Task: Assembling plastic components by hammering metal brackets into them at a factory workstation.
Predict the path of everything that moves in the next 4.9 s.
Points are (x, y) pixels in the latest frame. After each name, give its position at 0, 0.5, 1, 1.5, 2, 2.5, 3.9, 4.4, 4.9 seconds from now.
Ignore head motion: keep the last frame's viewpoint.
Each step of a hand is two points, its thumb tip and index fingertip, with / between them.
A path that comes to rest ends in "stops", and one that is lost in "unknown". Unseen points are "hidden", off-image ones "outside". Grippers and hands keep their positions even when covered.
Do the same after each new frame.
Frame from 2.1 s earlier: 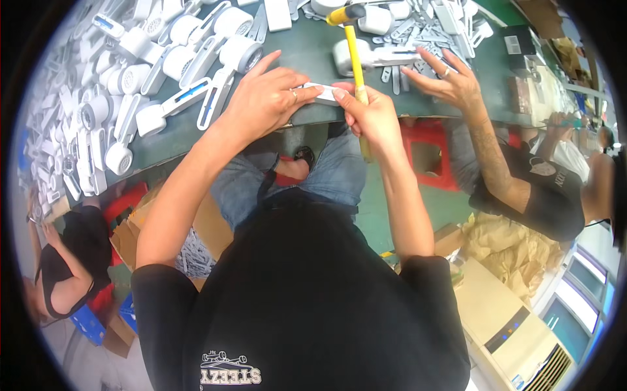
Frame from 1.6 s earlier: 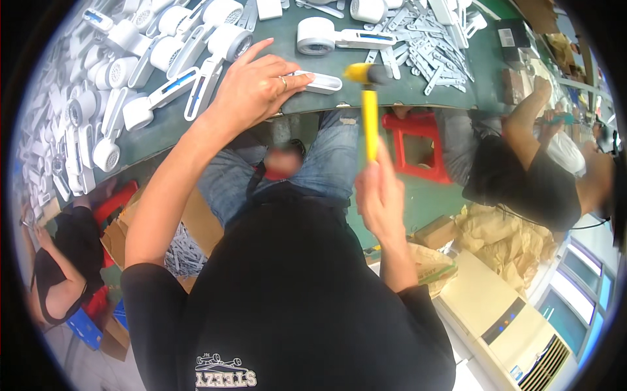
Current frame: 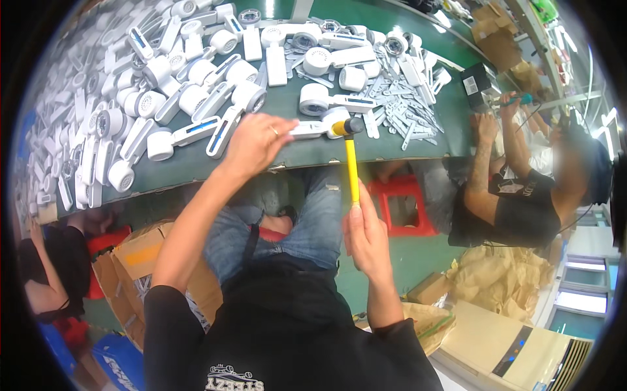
yellow mallet: (352, 166) (340, 164) (344, 165) (330, 167) (363, 97) (392, 105) (425, 184) (365, 148) (342, 107)
white plastic handheld fan body: (315, 127) (318, 138) (317, 135) (320, 136) (275, 160) (81, 85) hidden hidden hidden
white plastic handheld fan body: (333, 101) (333, 101) (333, 101) (333, 101) (333, 101) (333, 101) (333, 101) (333, 101) (285, 133)
gray bracket strip: (304, 129) (304, 142) (305, 140) (300, 143) (264, 169) (78, 94) hidden hidden hidden
gray bracket strip: hidden hidden hidden hidden hidden hidden hidden (331, 174) (308, 136)
left hand: (288, 142)/(297, 124) (294, 156)/(302, 143) (293, 151)/(301, 138) (296, 154)/(290, 112) (247, 184)/(249, 167) (78, 104)/(71, 97) (357, 125)/(363, 125) (325, 170)/(334, 150) (288, 145)/(295, 104)
right hand: (354, 208)/(356, 181) (342, 207)/(351, 177) (345, 205)/(356, 177) (330, 208)/(340, 174) (369, 124)/(373, 97) (375, 129)/(381, 119) (403, 192)/(401, 186) (333, 177)/(329, 171) (327, 135)/(323, 132)

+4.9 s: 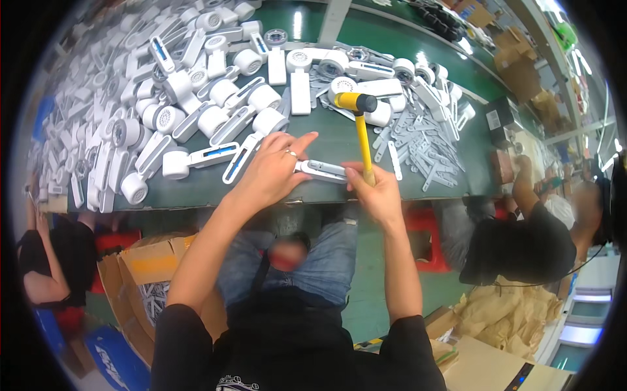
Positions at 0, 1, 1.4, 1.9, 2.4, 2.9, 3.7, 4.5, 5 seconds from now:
yellow mallet: (363, 142) (357, 140) (354, 144) (388, 208) (379, 207) (381, 178) (374, 165) (374, 187) (355, 190)
white plastic handheld fan body: (304, 167) (312, 166) (318, 164) (319, 166) (319, 167) (317, 167) (320, 177) (328, 163) (335, 164)
gray bracket strip: (326, 170) (328, 172) (325, 171) (332, 171) (333, 172) (331, 171) (338, 183) (317, 170) (318, 164)
left hand: (306, 178)/(315, 136) (310, 178)/(319, 165) (314, 177)/(329, 172) (313, 175)/(330, 171) (314, 176)/(329, 172) (314, 177)/(327, 166) (316, 188)/(327, 170) (310, 188)/(308, 151) (310, 175)/(295, 120)
right hand: (346, 171)/(343, 166) (339, 169)/(333, 171) (337, 171)/(333, 172) (379, 247)/(384, 216) (368, 242)/(376, 211) (357, 213)/(376, 190) (340, 193)/(349, 179) (341, 210)/(344, 198) (362, 227)/(356, 208)

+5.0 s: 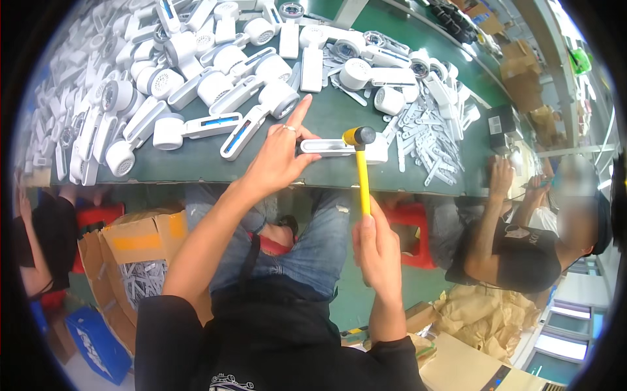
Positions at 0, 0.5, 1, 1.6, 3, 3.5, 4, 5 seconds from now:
yellow mallet: (362, 178) (346, 173) (331, 181) (402, 194) (341, 308) hidden hidden (399, 222)
white plastic handheld fan body: (348, 148) (351, 147) (352, 151) (353, 154) (365, 156) (321, 171) (325, 172) (88, 28)
gray bracket strip: (325, 147) (326, 146) (335, 150) (333, 156) (345, 154) (301, 169) (304, 171) (84, 38)
left hand: (315, 157)/(306, 97) (318, 157)/(308, 94) (321, 159)/(307, 93) (316, 172)/(326, 160) (316, 161)/(322, 136) (286, 176)/(293, 153) (285, 178)/(297, 154) (85, 42)/(79, 40)
right hand: (368, 217)/(361, 196) (358, 217)/(362, 188) (341, 221)/(345, 191) (379, 239)/(395, 205) (339, 281)/(333, 281) (319, 283)/(315, 286) (334, 316)/(332, 319) (384, 220)/(388, 213)

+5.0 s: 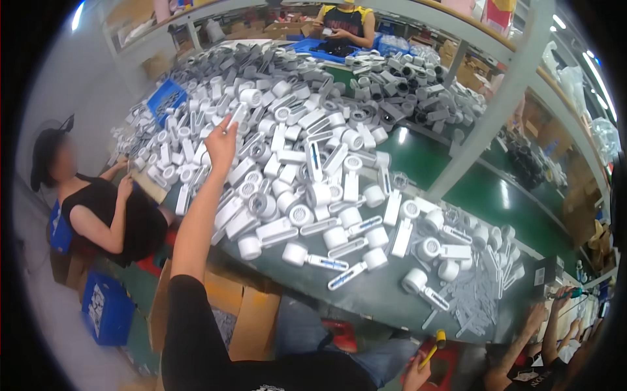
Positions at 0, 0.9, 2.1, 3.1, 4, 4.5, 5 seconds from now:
yellow mallet: (429, 356) (439, 287) (453, 340) (426, 316) (421, 297) (421, 291) (443, 314)
white plastic handheld fan body: (424, 289) (419, 287) (390, 292) (390, 292) (391, 295) (389, 297) (397, 296)
gray bracket strip: hidden hidden hidden (397, 327) (404, 303) (401, 303) (410, 304)
left hand: (236, 124)/(230, 115) (360, 288)/(373, 271) (403, 263)/(401, 256) (390, 322)/(400, 315) (395, 304)/(403, 298) (392, 302)/(403, 299) (397, 301)/(409, 304)
right hand: (418, 352)/(424, 348) (428, 308)/(438, 298) (437, 345)/(437, 340) (405, 327)/(400, 326) (412, 310)/(412, 303) (405, 304)/(402, 303) (432, 331)/(435, 317)

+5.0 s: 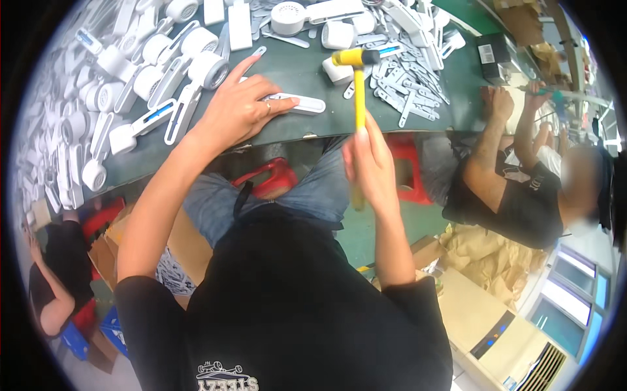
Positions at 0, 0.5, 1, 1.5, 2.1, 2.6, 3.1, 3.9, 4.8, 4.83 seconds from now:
yellow mallet: (360, 100) (355, 135) (378, 134) (324, 118) (320, 119) (307, 126) (348, 130) (432, 132) (379, 140) (382, 141)
white plastic handheld fan body: (276, 102) (274, 103) (288, 107) (285, 88) (288, 93) (278, 97) (79, 37) hidden hidden hidden
white plastic handheld fan body: (357, 63) (357, 63) (357, 63) (357, 63) (357, 63) (357, 63) (357, 63) (351, 58) (263, 94) (263, 94)
gray bracket strip: (299, 103) (297, 105) (290, 133) (269, 98) (270, 104) (259, 111) (71, 49) hidden hidden hidden
left hand: (278, 107)/(296, 103) (279, 108)/(295, 102) (275, 115)/(297, 112) (255, 122)/(262, 105) (257, 124)/(261, 102) (250, 126)/(245, 103) unknown
right hand: (353, 129)/(351, 107) (345, 173)/(359, 138) (363, 183)/(373, 148) (337, 175)/(345, 137) (324, 173)/(329, 136) (317, 169)/(320, 132) (334, 168)/(348, 138) (403, 149)/(407, 139) (380, 149)/(388, 139) (378, 149)/(388, 135)

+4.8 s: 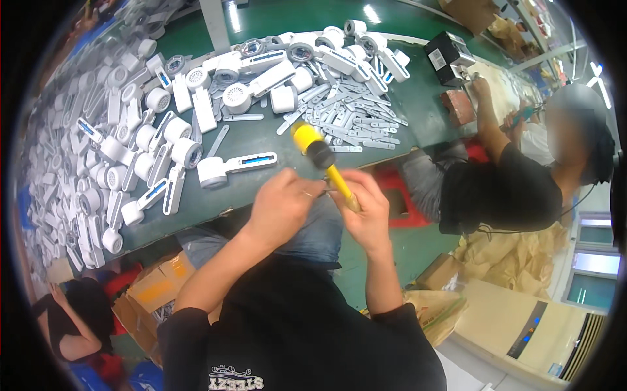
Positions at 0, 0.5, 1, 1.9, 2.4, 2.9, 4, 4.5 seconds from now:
yellow mallet: (338, 182) (315, 133) (267, 130) (319, 164) (309, 174) (308, 178) (280, 193) (320, 166)
white plastic handheld fan body: (231, 166) (234, 164) (236, 165) (246, 162) (248, 162) (267, 165) (264, 166) (99, 136)
gray bracket strip: (326, 188) (271, 171) (257, 162) (264, 158) (266, 158) (250, 173) (246, 177) hidden
left hand: (311, 196)/(314, 181) (255, 185)/(237, 161) (246, 171)/(241, 157) (252, 165)/(261, 156) (251, 164)/(259, 152) (240, 194)/(248, 179) (244, 185)/(227, 152) (101, 140)/(94, 132)
right hand: (337, 189)/(341, 175) (289, 176)/(289, 174) (274, 157)/(269, 154) (326, 203)/(325, 178) (315, 210)/(316, 186) (320, 221)/(320, 192) (300, 232)/(295, 202) (326, 199)/(325, 179)

